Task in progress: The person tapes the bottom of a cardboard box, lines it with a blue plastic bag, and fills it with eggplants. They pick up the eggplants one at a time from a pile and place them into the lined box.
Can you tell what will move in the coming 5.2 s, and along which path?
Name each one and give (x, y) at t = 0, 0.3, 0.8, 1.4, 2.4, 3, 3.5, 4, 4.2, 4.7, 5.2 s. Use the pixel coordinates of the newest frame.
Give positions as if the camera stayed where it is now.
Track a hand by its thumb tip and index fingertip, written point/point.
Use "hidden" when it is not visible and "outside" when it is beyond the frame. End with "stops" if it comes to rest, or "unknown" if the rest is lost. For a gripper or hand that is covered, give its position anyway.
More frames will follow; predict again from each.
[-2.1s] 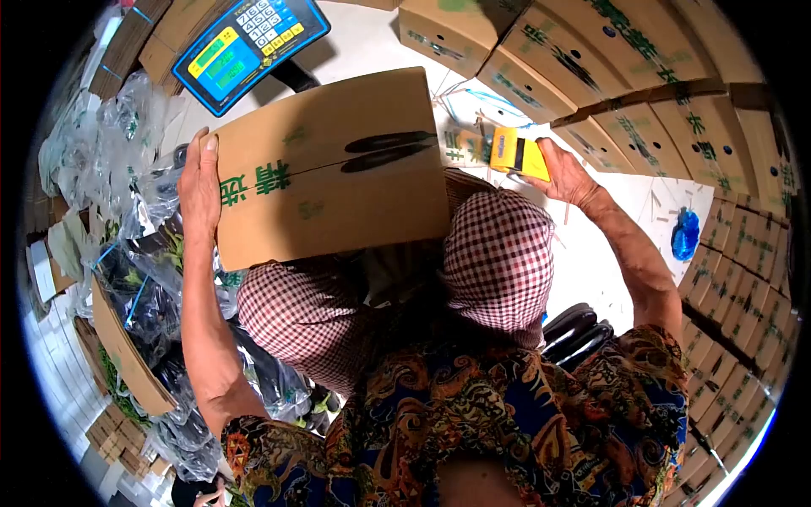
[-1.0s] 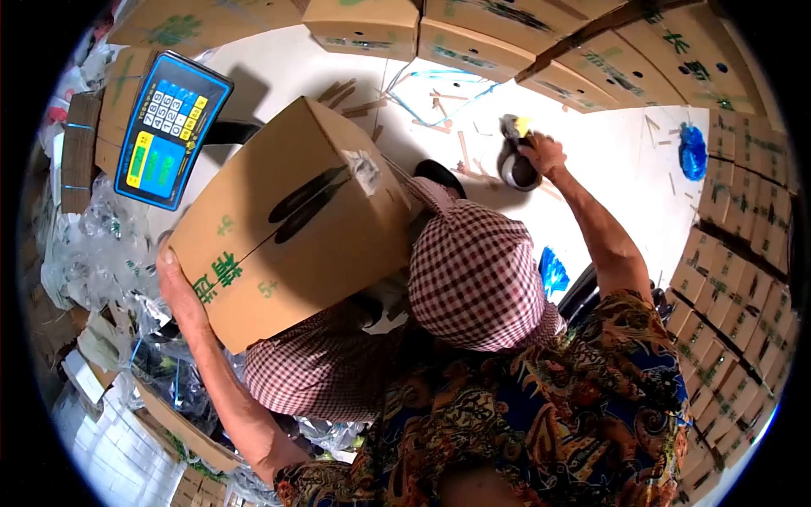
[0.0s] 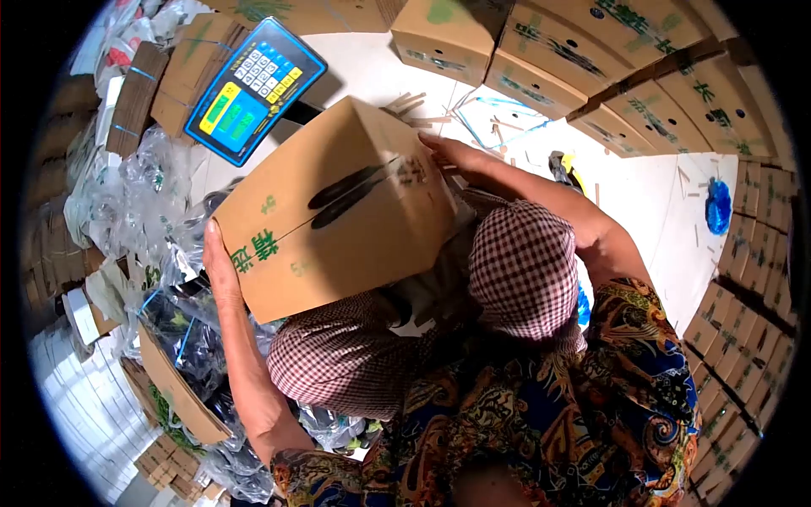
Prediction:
cardboard box with green print: (332, 209) (338, 238) (324, 284) (348, 257) (369, 240) (403, 211) (361, 207) stops
blue plastic liner bag: (583, 304) (583, 304) (583, 304) (583, 304) (583, 304) (583, 304) (583, 304) (588, 307) (586, 309) (637, 329) (609, 460)
left hand: (208, 222)/(226, 215) (212, 249)/(227, 239) (236, 251)/(244, 222) (271, 258)/(285, 238) (309, 248)/(333, 250) (323, 240)/(341, 242) (292, 300)/(303, 305) (276, 314)/(284, 318) (274, 317)/(283, 322) (201, 254)/(206, 237) (532, 319)/(542, 299)
right hand: (421, 138)/(422, 147) (420, 77)/(406, 72) (414, 332)/(387, 330) (393, 155)/(412, 159) (367, 112)/(367, 111) (545, 94)/(544, 78) (553, 321)/(567, 329) (594, 283)/(600, 280) (596, 285)/(597, 287) (634, 258)/(624, 255) unknown

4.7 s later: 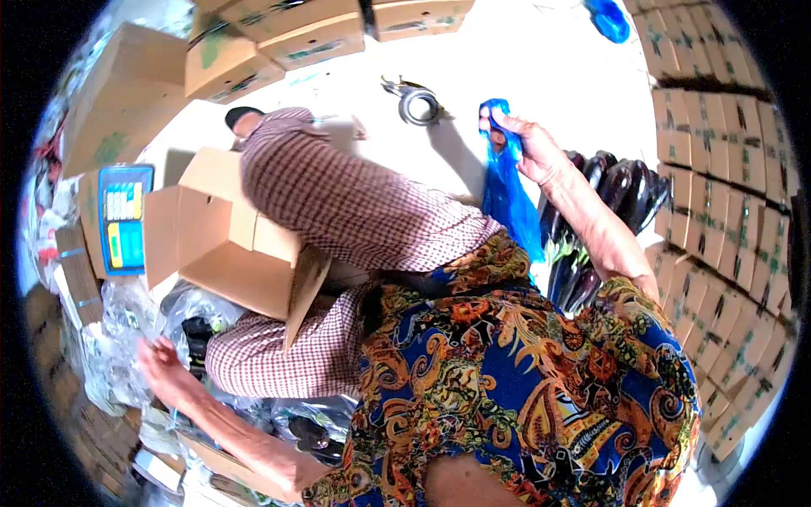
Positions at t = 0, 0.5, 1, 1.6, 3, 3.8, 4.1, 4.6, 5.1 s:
blue plastic liner bag: (509, 188) (146, 342) (217, 391) (216, 379) (208, 422) (211, 363) (221, 395) (277, 336) (279, 378)
left hand: (147, 350)/(147, 338) (272, 272)/(286, 244) (223, 404)/(216, 375) (200, 321)/(218, 286) (167, 334)/(184, 332) (219, 389)/(199, 388) (218, 336)/(222, 307) (346, 394)/(338, 377) (284, 293)/(186, 259)

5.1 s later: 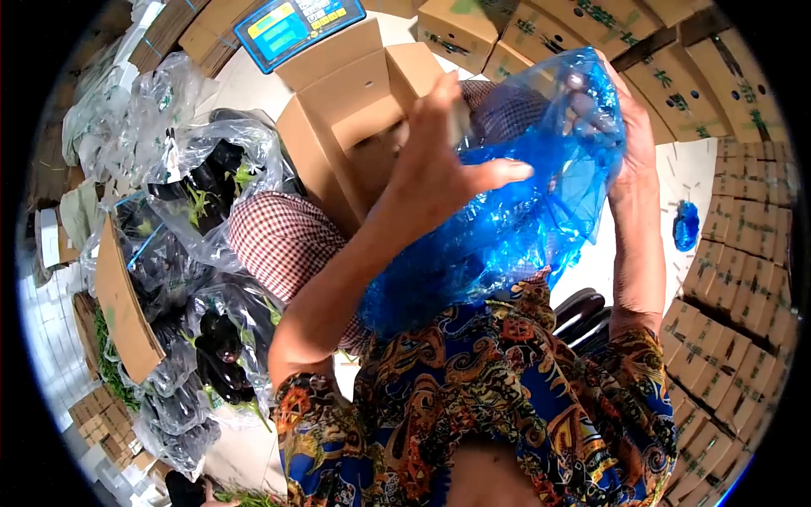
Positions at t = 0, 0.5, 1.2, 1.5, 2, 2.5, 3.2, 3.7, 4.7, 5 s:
blue plastic liner bag: (507, 215) (464, 195) (385, 164) (375, 144) (380, 155) (393, 168) (375, 145) (377, 146) (356, 146) (355, 128)
left hand: (515, 179)/(457, 82) (372, 83)/(387, 96) (236, 102)/(243, 107) (234, 82)/(241, 87) (266, 89)/(268, 98) (287, 162)/(293, 162) (352, 239)/(347, 214) (348, 252)/(349, 232) (262, 231)/(267, 210) (242, 168)/(247, 145)
right hand: (601, 82)/(581, 52) (524, 144)/(519, 71) (490, 59)/(486, 70) (446, 22)/(441, 29) (409, 21)/(420, 28) (488, 62)/(492, 61) (510, 159)/(506, 145) (505, 179)/(507, 179) (465, 112)/(474, 107) (428, 129)/(418, 110)

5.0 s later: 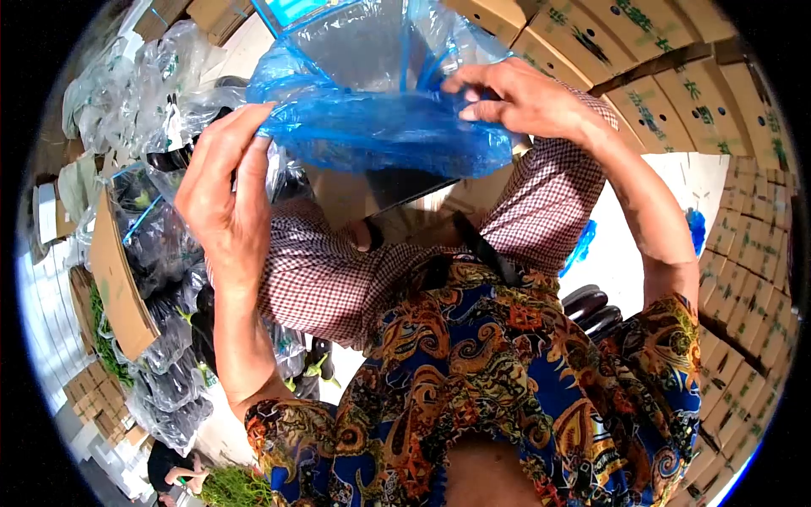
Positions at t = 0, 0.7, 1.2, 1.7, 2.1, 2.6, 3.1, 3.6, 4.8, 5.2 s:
blue plastic liner bag: (387, 101) (382, 108) (397, 124) (368, 125) (388, 118) (374, 114) (390, 114) (369, 113) (368, 113) (334, 118)
eggplant with scuffed tip: hidden hidden hidden hidden hidden hidden (189, 160) (243, 180) (176, 216) (178, 223)
left hand: (257, 138)/(264, 111) (297, 213)/(300, 202) (378, 239)/(394, 219) (303, 247)/(306, 217) (319, 90)/(320, 69) (358, 85)/(358, 84) (221, 180)/(229, 176) (286, 205)/(283, 198) (140, 231)/(150, 204) (134, 232)/(155, 202)
right hand: (464, 111)/(453, 89) (513, 132)/(537, 123) (505, 182)/(507, 184) (526, 145)/(517, 131) (437, 162)/(425, 149) (465, 165)/(463, 162) (434, 149)/(427, 147) (426, 149)/(423, 145) (428, 151)/(420, 149) (408, 152)/(395, 143)

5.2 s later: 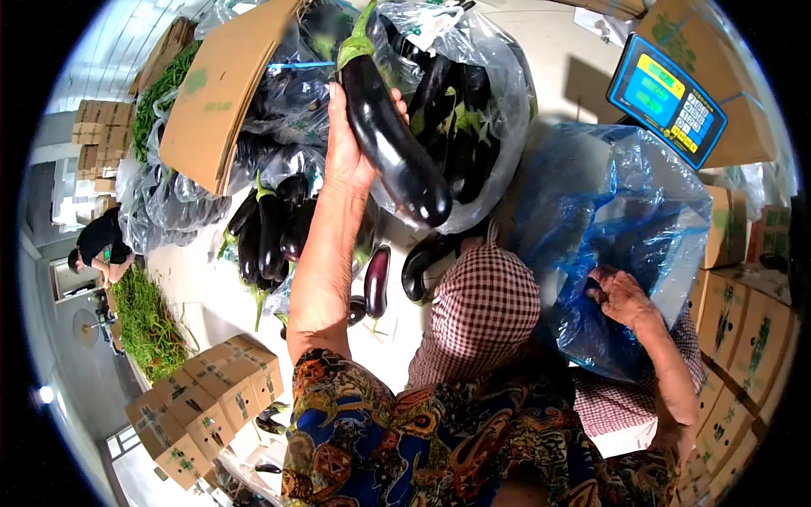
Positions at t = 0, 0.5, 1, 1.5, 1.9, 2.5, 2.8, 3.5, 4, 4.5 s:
blue plastic liner bag: (608, 245) (612, 245) (620, 239) (633, 226) (631, 223) (617, 249) (618, 249) (613, 252) (618, 247) (664, 275)
eggplant with scuffed tip: (390, 137) (367, 162) (349, 219) (368, 333) (326, 351) (356, 344) (356, 344) (356, 344) (356, 344) hidden
long eggplant with small scar: hidden hidden hidden hidden hidden (433, 118) (448, 110) (437, 100) (427, 50) hidden
left hand: (330, 87)/(383, 85) (302, 107)/(339, 116) (323, 169)/(339, 171) (383, 345)/(383, 323) (347, 355)/(349, 342) (396, 272)/(395, 264) (452, 108)/(436, 83) (450, 74)/(448, 89) (434, 109)/(403, 53) unknown
right hand: (598, 295)/(594, 274) (596, 301)/(592, 272) (603, 298)/(601, 287) (618, 304)/(613, 289) (617, 304)/(612, 290) (615, 308)/(606, 294) (620, 304)/(610, 275) (609, 299)/(598, 283) (616, 303)/(608, 279) (656, 286)/(667, 262)

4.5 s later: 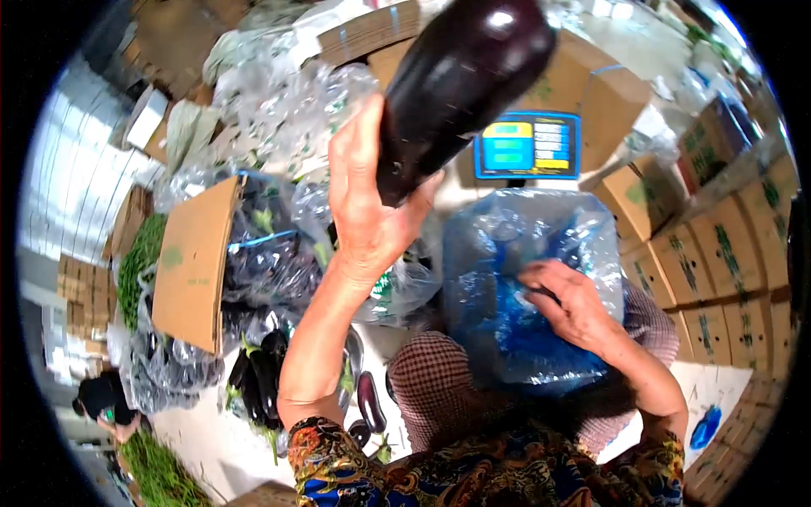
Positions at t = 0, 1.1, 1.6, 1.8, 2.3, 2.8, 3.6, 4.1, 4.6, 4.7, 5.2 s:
blue plastic liner bag: (535, 286) (563, 320) (530, 294) (530, 297) (534, 297) (534, 282) stops
long eggplant with small scar: (456, 89) (663, 425) (610, 453) (609, 451) (597, 447) (605, 443) hidden hidden hidden hidden hidden
plump glossy eggplant: hidden hidden hidden hidden hidden hidden (363, 232) (376, 227) (350, 257) (359, 239) (511, 225)
left hand: (425, 169)/(377, 95) (621, 346)/(618, 333) (582, 305)/(582, 290) (578, 311)/(583, 293) (576, 316)/(580, 294) (418, 235)/(415, 221) (380, 251)/(368, 240) (376, 221)/(375, 227) (338, 288)/(354, 277) (365, 282)/(362, 252) (460, 238)/(436, 197)
right hand: (534, 297)/(529, 276) (653, 445)/(654, 430) (603, 459)/(607, 461) (593, 457)/(602, 462) (570, 454)/(585, 462) (585, 427)/(582, 427) (472, 296)/(451, 285) (445, 289)/(434, 282) (424, 292)/(418, 273) (410, 275)/(406, 245) (536, 258)/(500, 232)

